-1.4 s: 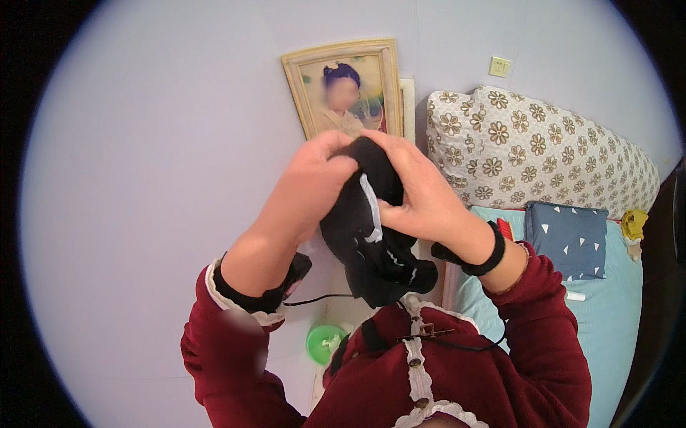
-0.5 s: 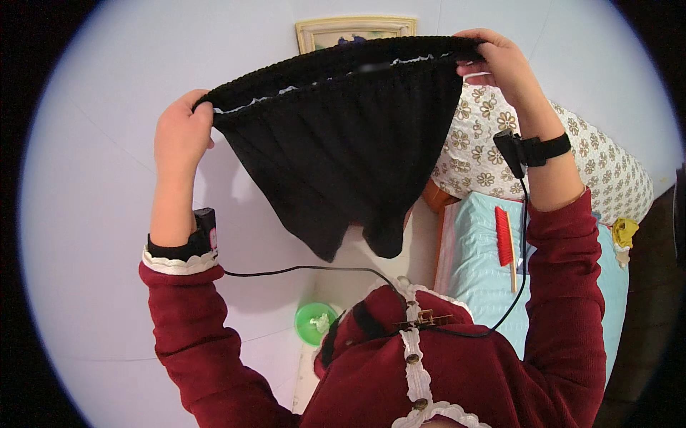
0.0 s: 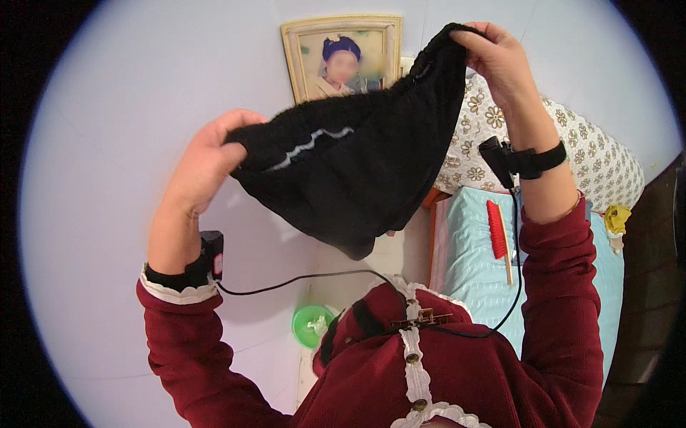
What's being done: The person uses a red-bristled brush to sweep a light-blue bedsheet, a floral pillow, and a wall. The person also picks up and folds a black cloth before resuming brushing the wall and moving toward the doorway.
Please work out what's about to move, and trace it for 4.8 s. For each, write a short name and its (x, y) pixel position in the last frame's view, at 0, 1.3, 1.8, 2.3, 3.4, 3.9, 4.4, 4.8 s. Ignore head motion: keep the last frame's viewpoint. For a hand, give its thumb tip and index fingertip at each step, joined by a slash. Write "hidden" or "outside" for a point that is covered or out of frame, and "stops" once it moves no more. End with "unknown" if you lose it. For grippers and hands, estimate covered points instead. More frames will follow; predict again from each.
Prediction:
black pants: (359, 155) (354, 166) (359, 161) (370, 154) (392, 118) (410, 100) (424, 137) (466, 218)
left hand: (242, 153)/(269, 126) (261, 160)/(247, 163) (255, 159)/(268, 138) (236, 150)/(237, 139) (349, 148)/(365, 145) (363, 209)/(318, 172) (337, 161)/(320, 146) (359, 290)/(363, 263)
right hand: (458, 34)/(457, 31) (449, 93)/(453, 77) (480, 109)/(465, 95) (525, 112)/(521, 97) (422, 77)/(422, 64) (500, 9)/(482, 9) (578, 27)/(558, 20) (627, 67)/(606, 52)

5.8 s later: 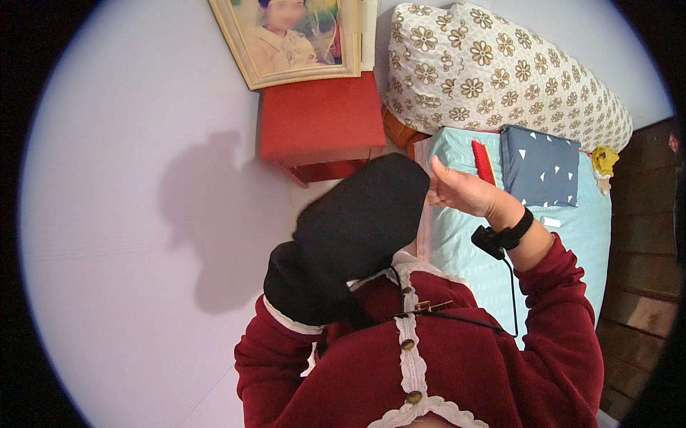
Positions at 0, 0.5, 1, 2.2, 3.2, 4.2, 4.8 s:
black pants: (354, 230) (330, 185) (318, 171) (306, 59) (322, 108) (313, 107) (313, 112)
left hand: (359, 233)/(382, 233) (244, 185)/(270, 169) (179, 164)/(208, 149) (213, 85)/(211, 70) (301, 175)/(299, 171) (319, 157)/(309, 146) (314, 154)/(317, 161)
right hand: (432, 152)/(419, 194) (415, 115)/(399, 116) (409, 74)/(411, 81) (369, 15)/(370, 12) (390, 141)/(385, 136) (351, 122)/(372, 114) (353, 128)/(355, 131)

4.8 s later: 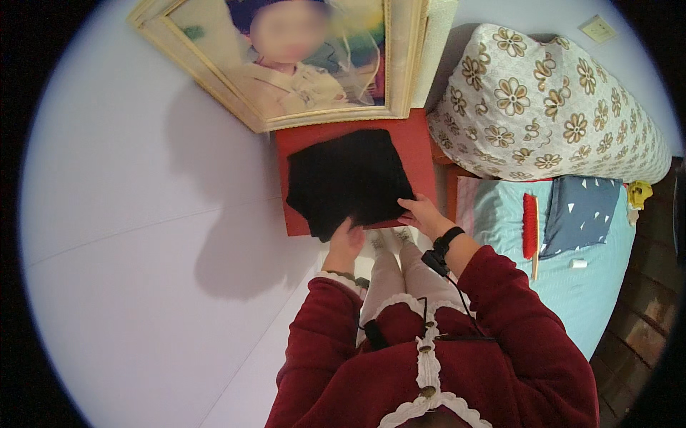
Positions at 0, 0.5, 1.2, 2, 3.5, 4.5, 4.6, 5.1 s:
black pants: (347, 180) (340, 160) (313, 143) stops
left hand: (348, 217)/(352, 219) (334, 195)/(336, 188) (389, 218)/(387, 217) (421, 204)/(416, 204) unknown
right hand: (399, 199)/(399, 196) (478, 246)/(483, 247) (527, 266)/(533, 259) (498, 277)/(497, 274) unknown

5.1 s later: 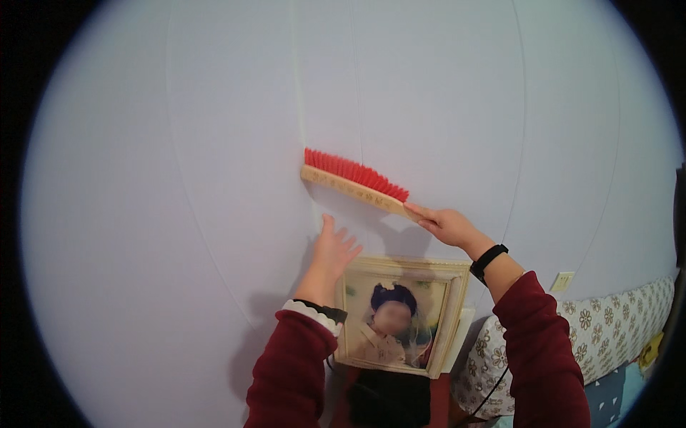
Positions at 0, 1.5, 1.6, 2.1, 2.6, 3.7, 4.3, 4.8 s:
red-bristled wooden brush: (356, 184) (506, 297) (525, 280) (531, 277) (519, 288) (593, 262) (383, 173) (181, 184)
left hand: (325, 213)/(332, 220) (450, 263)/(448, 275) (449, 261)/(448, 272) (474, 274)/(474, 283) (453, 275)/(459, 284) (445, 216)/(439, 214) (338, 211)/(322, 196) (194, 242)/(177, 223)
right hand: (423, 223)/(410, 204) (544, 325)/(545, 316) (555, 320)/(558, 309) (497, 307)/(485, 312) (483, 307)/(473, 312) (568, 272)/(558, 281) (401, 235)/(406, 238) (226, 247)/(226, 224)

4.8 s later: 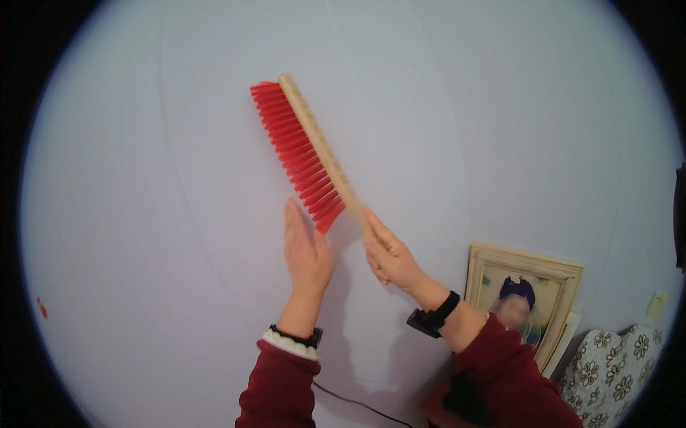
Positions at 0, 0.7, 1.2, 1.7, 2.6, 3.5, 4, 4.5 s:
red-bristled wooden brush: (305, 152) (442, 115) (344, 182) (393, 223) (355, 282) (421, 298) (429, 349) (408, 380)
left hand: (316, 231)/(294, 203) (367, 210)/(352, 183) (388, 227)/(359, 204) (420, 290)/(409, 260) (403, 337)/(384, 320) (407, 337)/(399, 340) (412, 378)/(404, 381) (391, 405)/(389, 405)
right hand: (365, 240)/(365, 211) (444, 162)/(457, 151) (390, 274)/(394, 255) (403, 303)/(409, 301) (386, 356)/(391, 356) (380, 347)/(372, 349) (387, 380)/(379, 384) (376, 406)/(371, 406)

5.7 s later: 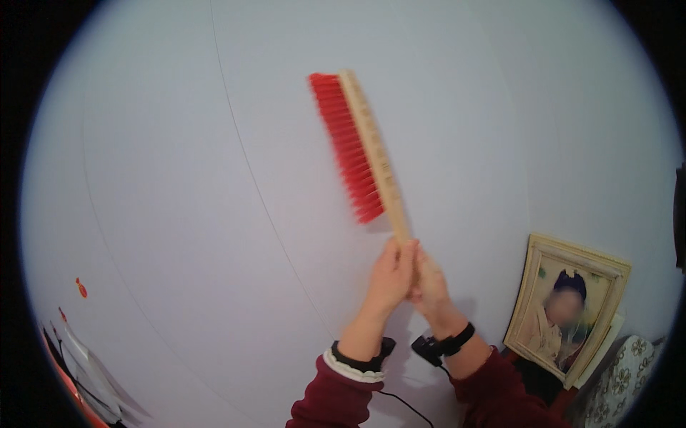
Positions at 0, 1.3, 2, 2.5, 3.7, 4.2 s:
red-bristled wooden brush: (359, 150) (140, 326) (396, 239) (474, 275) outside (350, 300)
left hand: (406, 245)/(407, 243) (191, 348)/(202, 341) (434, 323)/(432, 319) (456, 337)/(454, 339) (354, 419)/(363, 420) (428, 341)/(429, 338)
right hand: (420, 248)/(404, 256) (206, 345)/(215, 358) (438, 330)/(426, 323) (445, 349)/(444, 340) outside/(374, 423) (437, 350)/(436, 340)

